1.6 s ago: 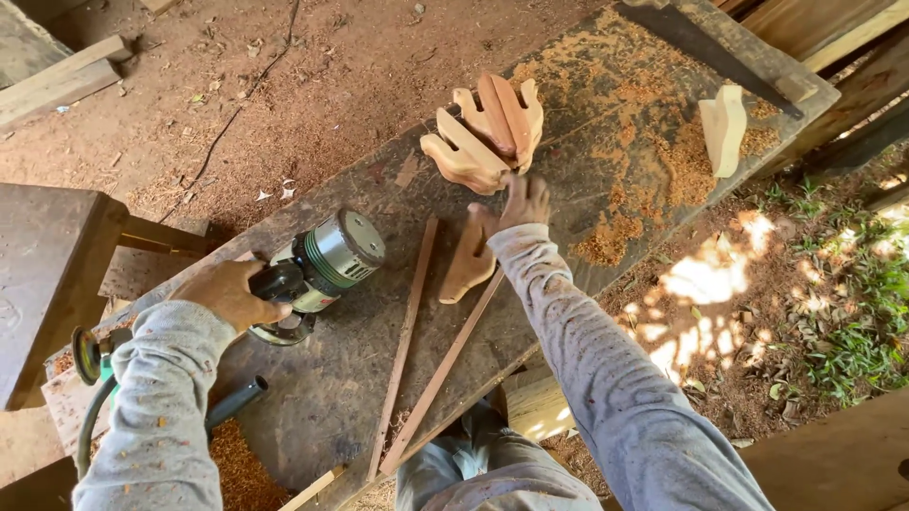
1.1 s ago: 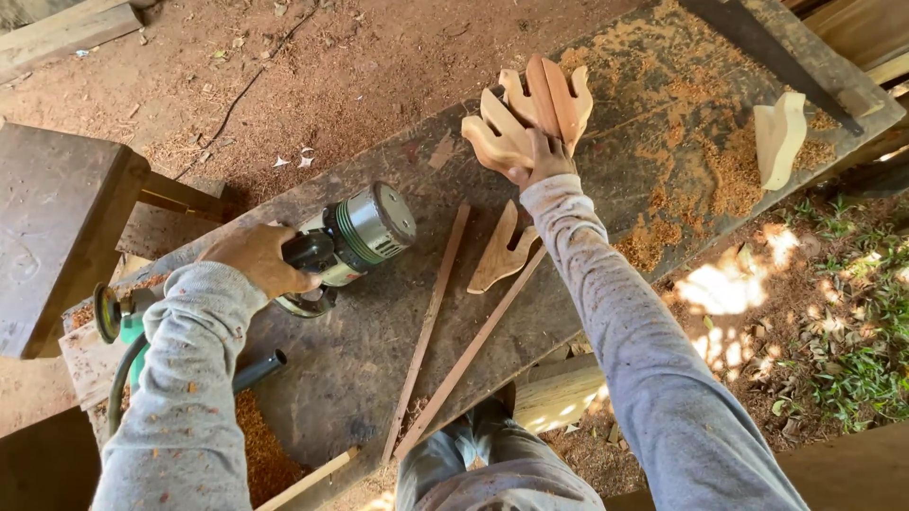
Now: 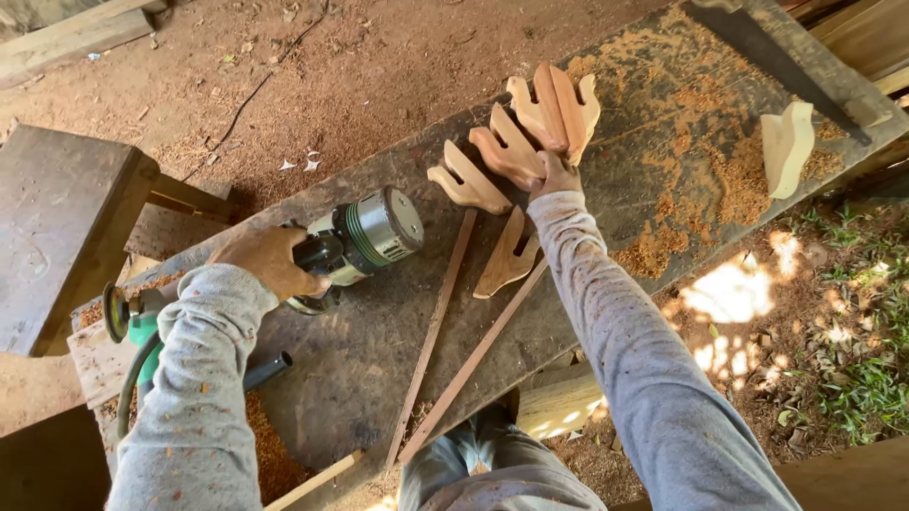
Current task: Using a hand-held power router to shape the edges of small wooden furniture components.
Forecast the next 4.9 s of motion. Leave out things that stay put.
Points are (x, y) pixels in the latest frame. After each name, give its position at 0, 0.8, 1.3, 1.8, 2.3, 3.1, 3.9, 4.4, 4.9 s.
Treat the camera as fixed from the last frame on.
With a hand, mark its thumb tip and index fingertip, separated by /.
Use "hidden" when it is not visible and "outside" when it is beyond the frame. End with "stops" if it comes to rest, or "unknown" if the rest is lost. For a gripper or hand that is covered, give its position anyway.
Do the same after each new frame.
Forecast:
green and silver power router: (358, 241) (351, 242) (376, 248) (351, 234) (381, 261) (416, 263) (424, 260) (429, 254) (434, 254)
reddish-brown notched wooden piece: (506, 258) (474, 277) (481, 297) (453, 321) (469, 325) (476, 334) (468, 336) (470, 334) (474, 341)
left hand: (325, 282)/(305, 241) (349, 313)/(328, 277) (373, 308)/(351, 308) (357, 310)/(343, 301) (404, 331)/(387, 318) (423, 354)/(418, 342) (416, 354)/(416, 337) (416, 347)/(417, 330) (420, 351)/(422, 332)
right hand: (532, 182)/(540, 154) (498, 288)/(477, 269) (472, 249)/(486, 238) (459, 297)/(461, 262) (478, 308)/(484, 260) (480, 304)/(468, 274) (476, 297)/(481, 283) (479, 293)/(480, 278) (484, 292)/(485, 276)

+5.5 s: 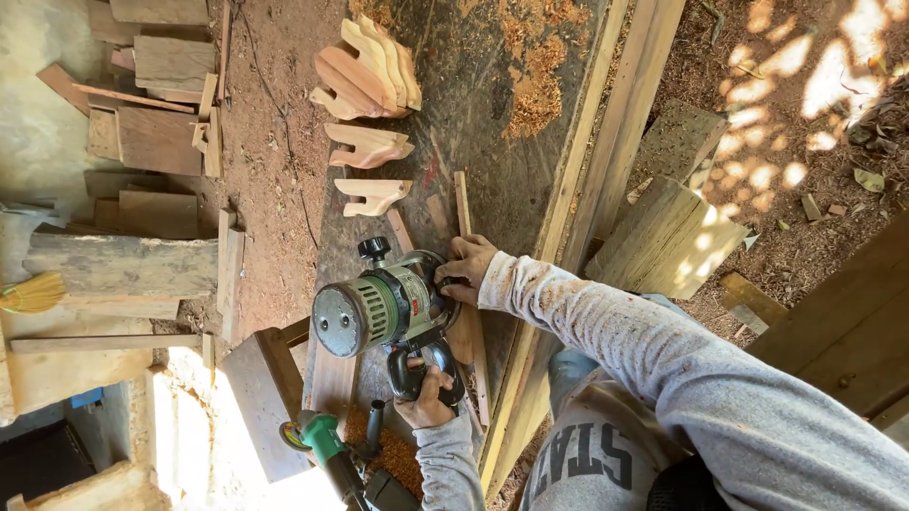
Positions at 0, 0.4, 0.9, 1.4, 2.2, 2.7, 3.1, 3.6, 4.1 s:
green and silver power router: (381, 309) (385, 320) (390, 333) (397, 346) (404, 366) (408, 374) (408, 378) (407, 379) (375, 349)
reddish-brown notched wooden piece: (460, 334) (458, 334) (448, 308) (438, 283) (435, 286) (437, 287) (436, 288) (434, 290) (451, 300)
left hand: (433, 374)/(420, 363) (437, 383)/(423, 373) (448, 390)/(433, 383) (454, 407)/(436, 394) (466, 423)/(448, 414) (470, 428)/(454, 417) (471, 431)/(454, 423) (470, 434)/(454, 424) (411, 425)/(390, 410)
right hand: (448, 290)/(438, 279) (446, 302)/(439, 290) (445, 308)/(439, 295) (433, 304)/(441, 280) (446, 320)/(421, 264) (446, 324)/(420, 262) (449, 326)/(419, 265) (448, 328)/(422, 267) (476, 274)/(442, 256)

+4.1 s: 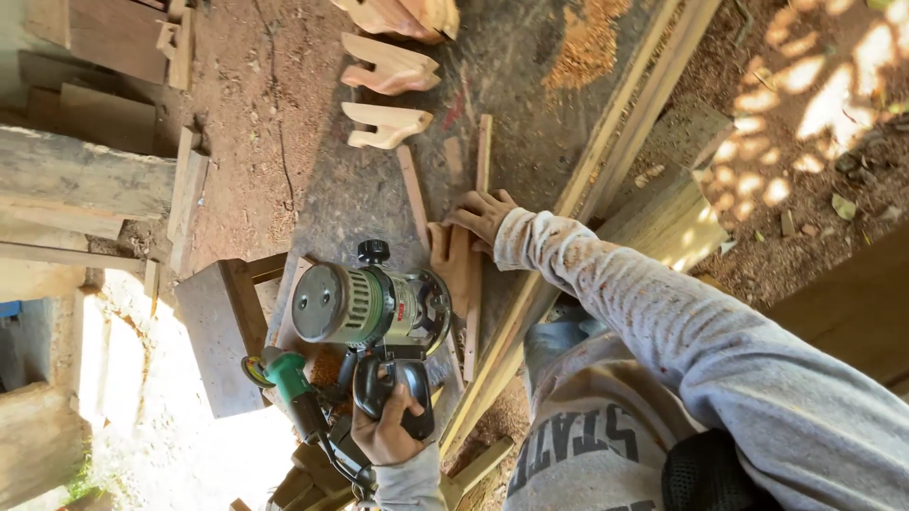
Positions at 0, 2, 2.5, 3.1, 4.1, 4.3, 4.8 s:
green and silver power router: (369, 308) (390, 323) (370, 276) (403, 226) (412, 184) (414, 178) (408, 175)
reddish-brown notched wooden piece: (452, 267) (471, 244) (468, 244) (459, 214) hidden hidden hidden
left hand: (401, 392)/(379, 374) (425, 389)/(410, 374) (413, 351)/(395, 335) (441, 304)/(428, 296) (435, 271)/(427, 263) (438, 267)/(429, 256) (428, 265)/(420, 250)
right hand: (482, 243)/(449, 219) (478, 251)/(460, 188) (475, 222)/(472, 176) (452, 239)/(448, 184) (478, 200)/(488, 151) (476, 194)/(493, 144) (480, 190)/(498, 143)

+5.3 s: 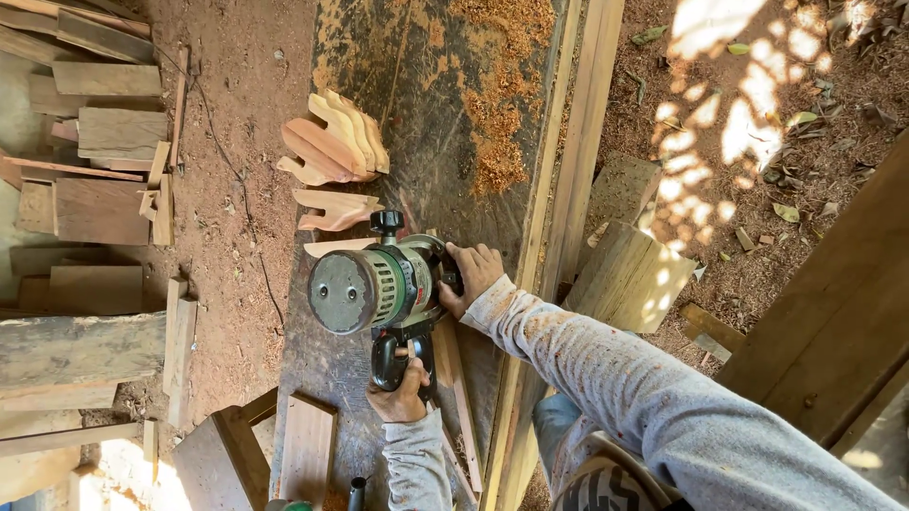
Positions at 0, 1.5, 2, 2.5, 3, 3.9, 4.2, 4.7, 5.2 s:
green and silver power router: (378, 287) (363, 319) (361, 331) (357, 342) (359, 362) (361, 389) (359, 391) (343, 412) (348, 423)
reddish-brown notched wooden piece: hidden hidden (433, 310) (430, 306) (426, 302) (424, 318) (423, 317) (429, 333) (443, 350)
left hand: (413, 365)/(403, 354) (416, 392)/(404, 378) (417, 398)/(405, 389) (421, 405)/(410, 395) (430, 417)/(417, 405) (433, 443)/(417, 435) (433, 442)/(418, 433) (379, 496)/(366, 489) (342, 480)/(335, 484)
right hand: (446, 285)/(452, 244) (434, 309)/(431, 267) (432, 318)/(418, 272) (426, 324)/(410, 280) (430, 334)/(410, 312) (437, 345)/(415, 335) (435, 346)/(413, 337) (461, 345)/(408, 286) (464, 339)/(432, 307)

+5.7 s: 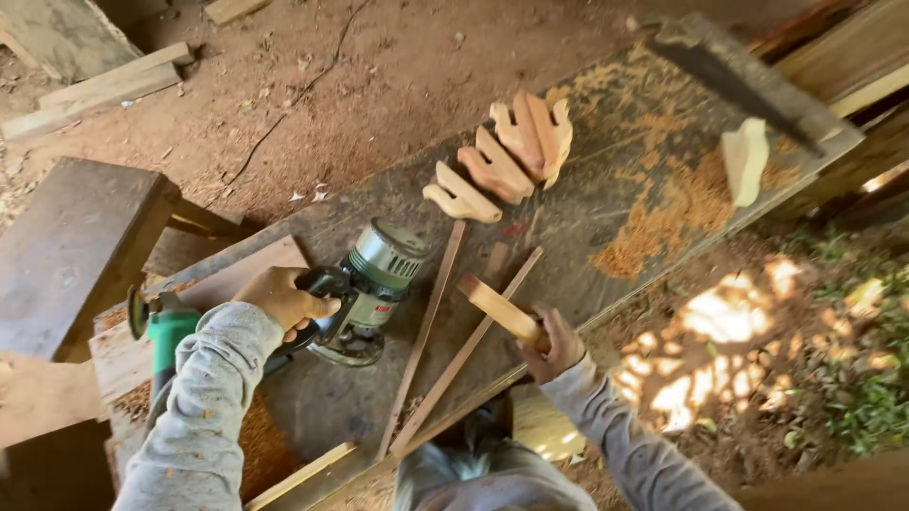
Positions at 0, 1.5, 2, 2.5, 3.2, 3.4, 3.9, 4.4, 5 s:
green and silver power router: (369, 288) (357, 301) (340, 323) (347, 320) (352, 297) (353, 295) (338, 284) (327, 299) (450, 256)
reddish-brown notched wooden piece: (501, 311) (457, 189) (451, 194) stops
pale cream notched wooden piece: (746, 160) (746, 160) (731, 167) (726, 188) (479, 286) (466, 299) (466, 305) (455, 303) (475, 315)
left hand: (334, 308)/(323, 300) (309, 331)/(309, 322) (295, 363)/(294, 337) (297, 368)/(291, 345) (325, 338)/(306, 328) (328, 337)/(309, 330) (338, 349)/(333, 329) (337, 371)/(321, 358) (430, 332)/(422, 320)
right hand: (514, 348)/(528, 308) (465, 212)/(470, 185) (705, 204)/(732, 191) (741, 208)/(741, 193) (500, 241)/(506, 242) (474, 266)/(485, 267) (479, 279)/(485, 281) (485, 298)/(498, 274) (488, 307)/(513, 267)

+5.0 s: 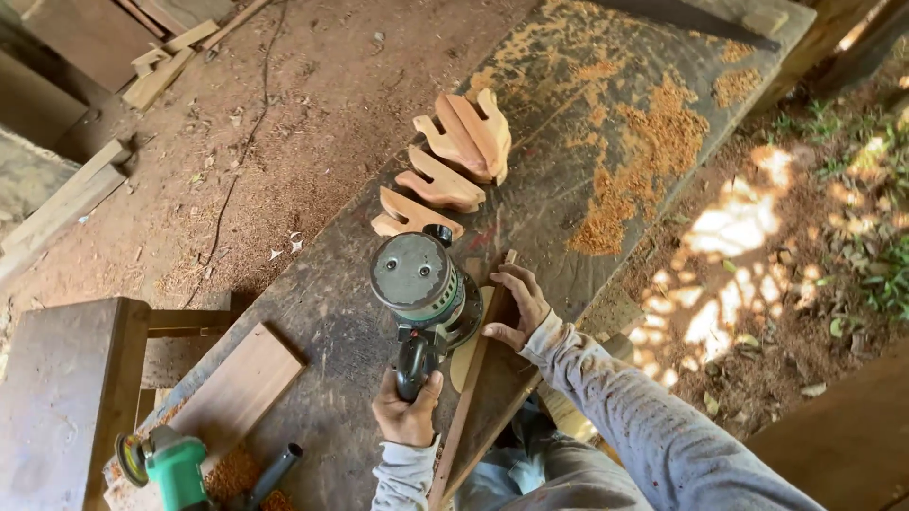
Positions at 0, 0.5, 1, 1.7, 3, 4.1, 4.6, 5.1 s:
green and silver power router: (425, 291) (424, 283) (431, 267) (433, 258) (431, 260) (408, 283) (399, 298) (391, 315)
left hand: (433, 378)/(422, 368) (431, 372)/(425, 362) (425, 355)/(421, 343) (421, 344)/(417, 328) (425, 350)/(420, 333) (414, 373)/(406, 357) (415, 389)/(410, 372) (417, 407)/(411, 391)
right hand: (482, 330)/(494, 276) (487, 311)/(482, 292) (496, 302)/(496, 289) (505, 301)/(505, 287) (501, 300)/(504, 287) (479, 319)/(480, 297) (474, 319)/(472, 302) (472, 329)/(469, 311)

